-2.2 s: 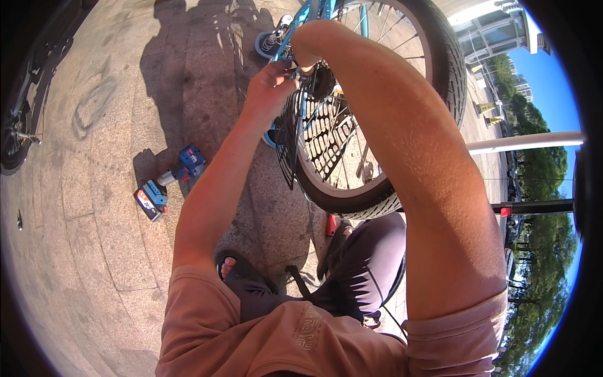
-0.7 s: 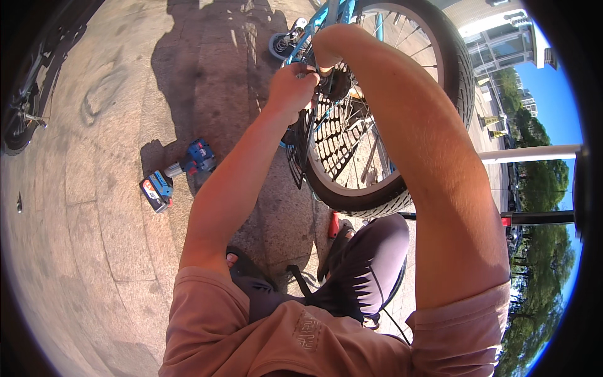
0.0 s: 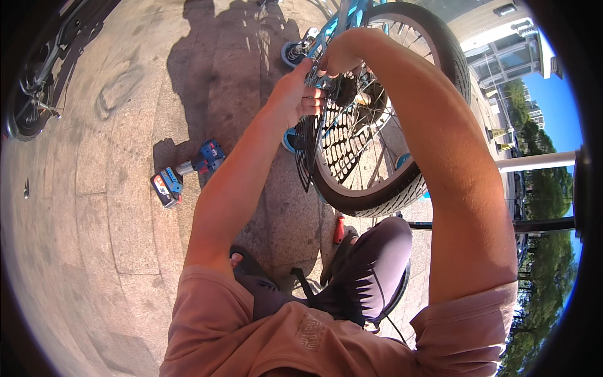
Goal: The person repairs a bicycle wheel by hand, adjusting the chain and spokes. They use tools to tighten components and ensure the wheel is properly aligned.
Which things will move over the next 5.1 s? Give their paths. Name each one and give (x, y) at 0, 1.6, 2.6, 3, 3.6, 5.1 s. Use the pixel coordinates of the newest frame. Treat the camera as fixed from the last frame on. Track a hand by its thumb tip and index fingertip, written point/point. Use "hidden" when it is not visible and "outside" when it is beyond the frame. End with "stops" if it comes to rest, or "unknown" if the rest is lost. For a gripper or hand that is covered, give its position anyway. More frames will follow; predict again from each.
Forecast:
rusty metal kickstand with spring: hidden hidden (391, 195) (391, 195) (391, 195) (404, 155)
left hand: (308, 59)/(313, 74) (292, 55)/(318, 78) (290, 72)/(291, 80) (280, 71)/(283, 79) (273, 68)/(274, 72) (279, 71)/(283, 75)
right hand: (336, 72)/(335, 68) (320, 74)/(318, 67) (372, 135)/(368, 129) (360, 125)/(358, 116) (353, 152)/(349, 148) (406, 164)/(409, 153)

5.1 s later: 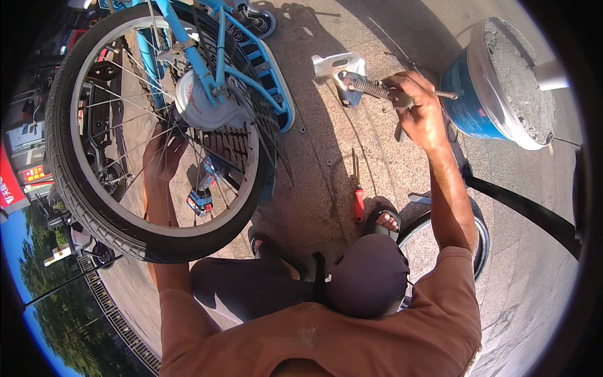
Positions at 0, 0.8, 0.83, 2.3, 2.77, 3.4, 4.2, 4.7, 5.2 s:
rusty metal kickstand with spring: (379, 90) (231, 47) (230, 49) (165, 68) (197, 101) (232, 124) (233, 130) (230, 135) (227, 137)
left hand: (155, 130)/(168, 121) (229, 243)/(188, 200) (234, 207)/(189, 169) (189, 64)/(172, 56) (222, 90)/(196, 79) (251, 97)/(222, 82) (246, 165)/(261, 156) (245, 165)/(254, 171) (244, 170)/(257, 170)
right hand: (398, 100)/(389, 82) (225, 4)/(232, 6) (224, 7)/(232, 8) (238, 110)/(239, 106) (237, 110)/(236, 105) (228, 105)/(219, 76) (228, 125)/(204, 76) (238, 108)/(230, 85) (229, 110)/(214, 93)

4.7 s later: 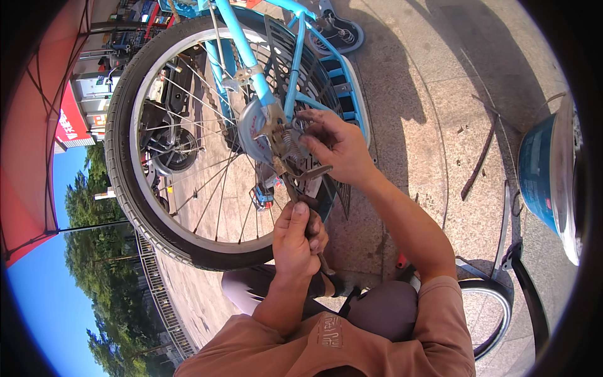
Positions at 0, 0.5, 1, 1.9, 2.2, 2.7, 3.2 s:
rusty metal kickstand with spring: (290, 172) (288, 171) (287, 172) (284, 166) (277, 165) (278, 165) (280, 161)
left hand: (299, 203)/(306, 210) (297, 205)/(310, 207) (288, 197)/(301, 185) (304, 147)/(294, 138) (301, 144)/(292, 141) (306, 145)/(285, 137) (304, 142)/(297, 141)
right hand: (306, 141)/(301, 115) (296, 139)/(283, 120) (290, 138)/(282, 122) (304, 131)/(300, 113) (447, 141)/(447, 134) (393, 198)/(389, 191) (389, 180)/(388, 170)

